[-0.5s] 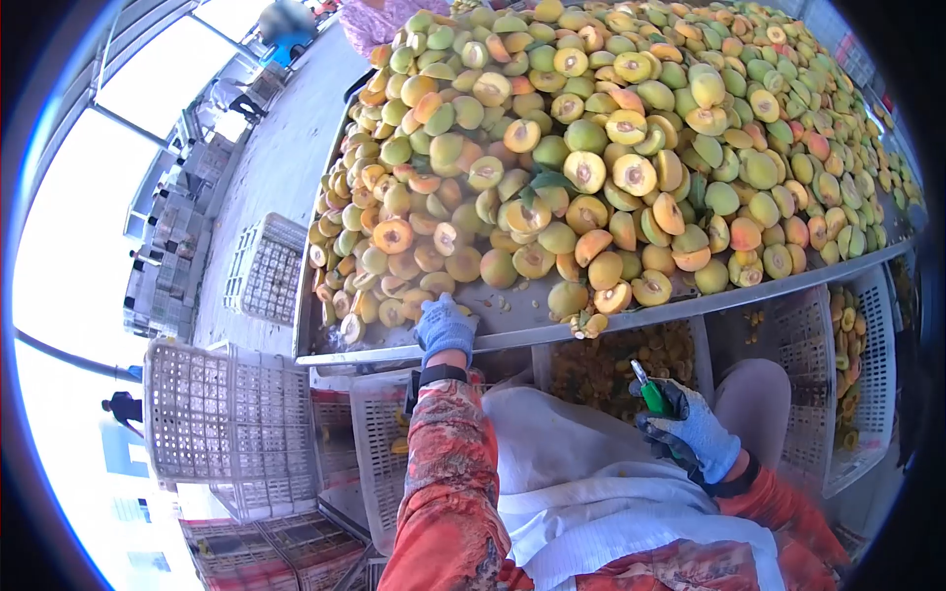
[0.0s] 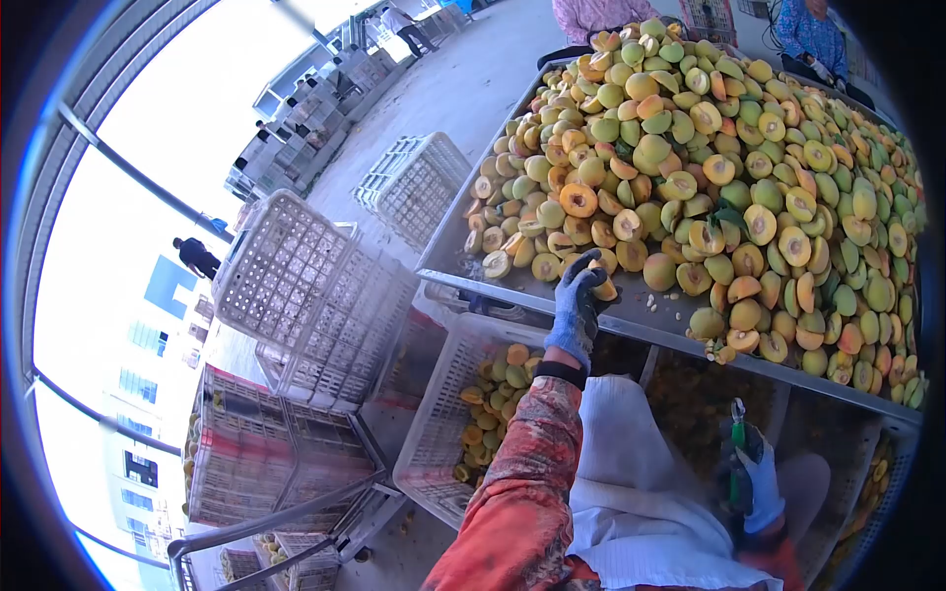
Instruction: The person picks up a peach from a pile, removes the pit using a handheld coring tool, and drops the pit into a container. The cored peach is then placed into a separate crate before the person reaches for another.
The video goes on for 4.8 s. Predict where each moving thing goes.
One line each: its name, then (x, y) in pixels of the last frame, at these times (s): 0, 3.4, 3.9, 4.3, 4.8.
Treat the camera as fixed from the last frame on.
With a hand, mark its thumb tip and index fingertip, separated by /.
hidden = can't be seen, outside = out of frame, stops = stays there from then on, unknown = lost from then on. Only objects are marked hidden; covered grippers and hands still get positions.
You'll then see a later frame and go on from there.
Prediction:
green-handled coring tool: (738, 431) (789, 458) (773, 447) (755, 456) (783, 478)
orange peach half: (602, 284) (751, 388) (769, 416) (751, 423) (757, 408)
peach pit: hidden hidden (766, 419) (746, 428) (786, 441)
left hand: (601, 276)/(598, 257) (756, 376)/(771, 376) (771, 383)/(778, 379) (751, 397)/(755, 386) (763, 375)/(769, 372)
right hand: (729, 453)/(732, 425) (773, 484)/(787, 462) (760, 468)/(787, 448) (742, 477)/(761, 461) (801, 468)/(758, 485)

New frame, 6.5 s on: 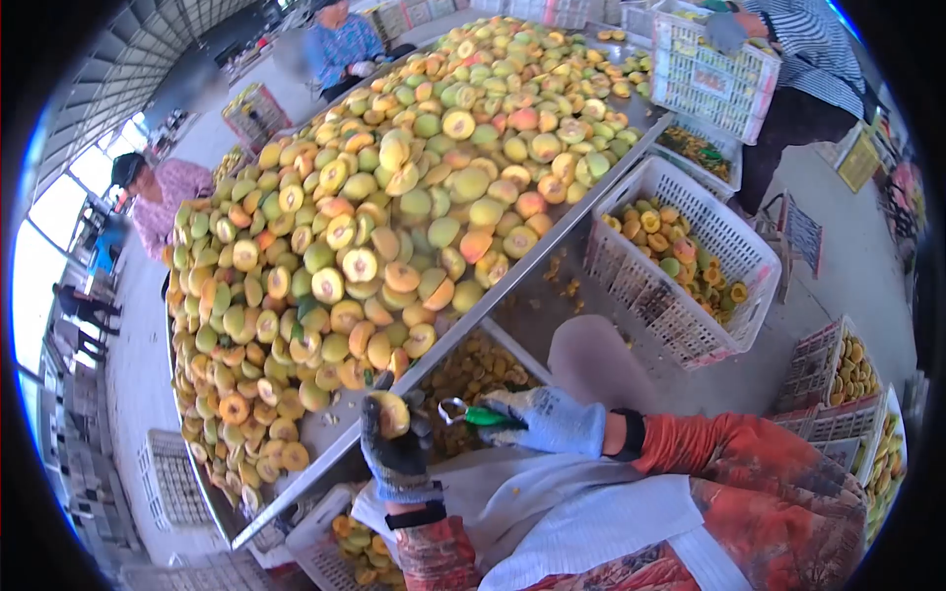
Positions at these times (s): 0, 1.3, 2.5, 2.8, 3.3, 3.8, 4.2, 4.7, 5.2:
green-handled coring tool: (479, 415) (442, 442) (449, 389) (440, 404) (436, 439) (454, 415) (476, 376) (425, 412) (425, 445)
yellow peach half: (389, 414) (410, 434) (392, 408) (434, 430) (411, 425) hidden hidden hidden hidden
orange peach half: hidden hidden hidden hidden hidden hidden (350, 313) (355, 418) (393, 442)
peach pit: hidden hidden hidden hidden hidden hidden hidden (355, 421) (391, 445)
left hand: (374, 406)/(391, 381) (385, 421)/(385, 402) (377, 398)/(370, 374) (397, 405)/(420, 388) (380, 410)/(398, 391) (328, 487)/(318, 474) (370, 329)/(350, 317) (331, 412)/(345, 388) (370, 433)/(369, 406)
right hand: (493, 439)/(486, 407) (457, 467)/(454, 454) (453, 405)/(448, 392) (451, 428)/(446, 394) (460, 453)/(444, 423) (465, 435)/(453, 405) (482, 405)/(479, 365) (440, 433)/(430, 396) (435, 463)/(440, 439)

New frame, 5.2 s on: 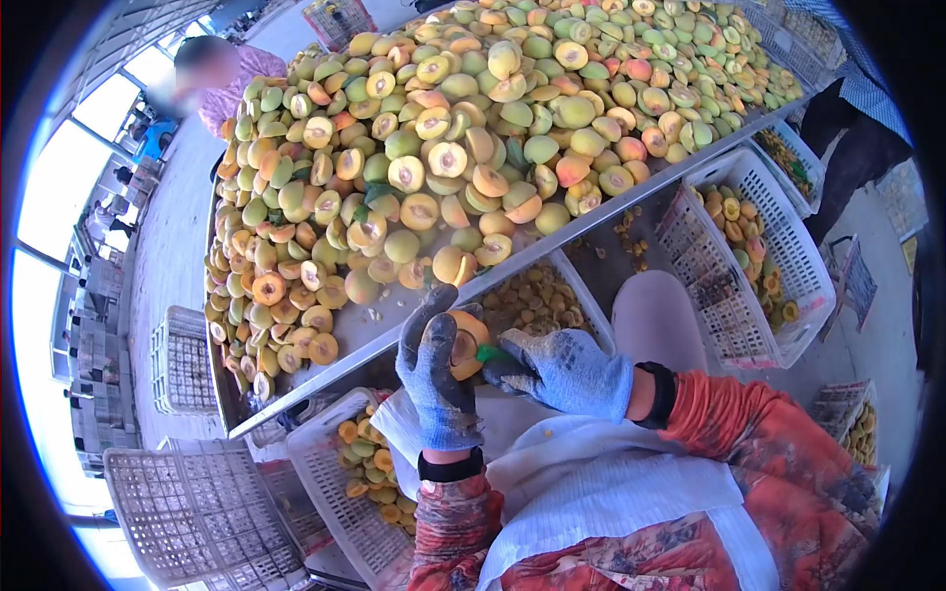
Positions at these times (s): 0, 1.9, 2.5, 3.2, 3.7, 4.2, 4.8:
green-handled coring tool: (494, 356) hidden hidden (532, 331) (582, 205) (536, 280) (502, 324)
orange peach half: (463, 344) hidden (514, 307) (489, 289) (518, 317) (506, 310) (478, 314)
peach pit: (460, 347) hidden hidden (484, 292) (550, 129) hidden hidden

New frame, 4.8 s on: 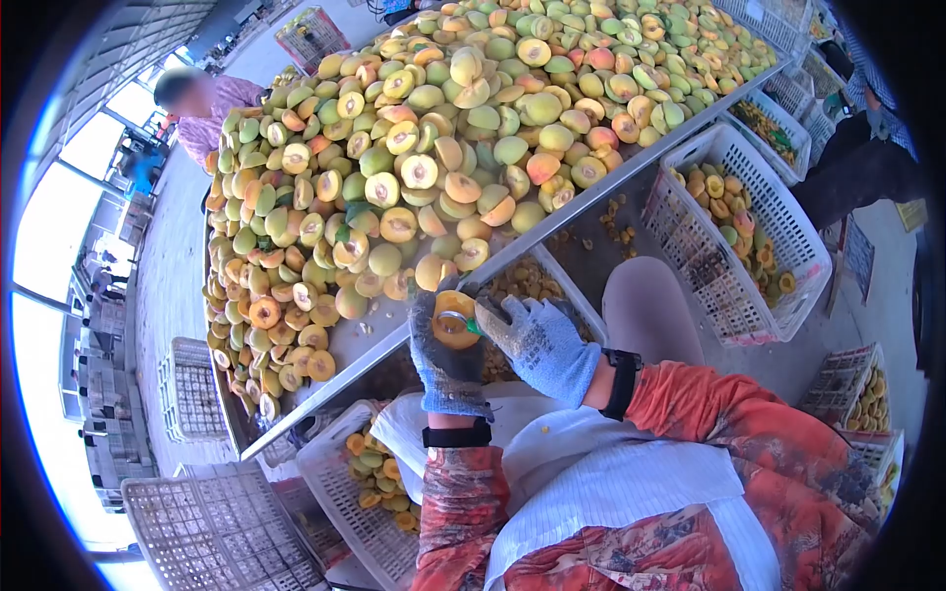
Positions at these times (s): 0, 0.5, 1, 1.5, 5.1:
green-handled coring tool: (477, 327) (498, 340) (537, 310) (478, 329) hidden
orange peach half with leaf: hidden hidden (438, 275) (441, 317) hidden
left hand: (425, 299)/(448, 278) (351, 402)/(345, 389) (436, 259)/(415, 256) (434, 303)/(430, 281) unknown
right hand: (509, 341)/(483, 307) (506, 364)/(496, 325) (538, 332)/(534, 293) (488, 352)/(486, 310) unknown

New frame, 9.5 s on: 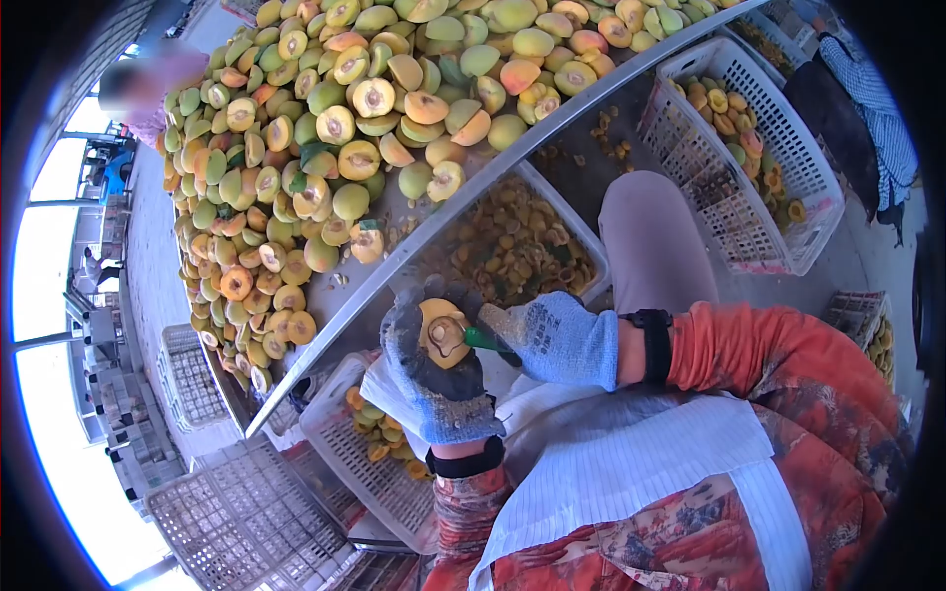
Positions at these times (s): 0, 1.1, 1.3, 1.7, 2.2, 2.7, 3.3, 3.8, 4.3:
green-handled coring tool: (479, 338) (486, 340) (490, 326) (498, 255) (479, 263) (474, 315) (503, 269) (472, 307) (479, 322)
golden peach half: (442, 332) (454, 309) (452, 296) (405, 282) (442, 309) (353, 393) hidden hidden hidden
yellow peach half with leaf: (367, 242) (367, 242) (367, 242) (367, 242) (367, 242) (367, 242) (376, 229) (423, 296) (450, 318)
peach pit: (443, 335) (449, 322) (447, 304) (477, 233) hidden hidden hidden hidden hidden
left hand: (404, 318)/(408, 290) (433, 276)/(441, 260) (428, 258)/(453, 240) (378, 279)/(379, 243) (433, 294)/(434, 268) (333, 376)/(332, 362) (381, 241)/(362, 233) (392, 284)/(406, 250) (428, 285)/(435, 265)
right hand: (506, 362)/(479, 322) (505, 381)/(488, 374) (517, 363)/(490, 364) (494, 289)/(497, 269) (486, 298)/(479, 245) (489, 344)/(467, 300) (504, 296)/(498, 255) (480, 332)/(489, 297) (483, 345)/(489, 318)

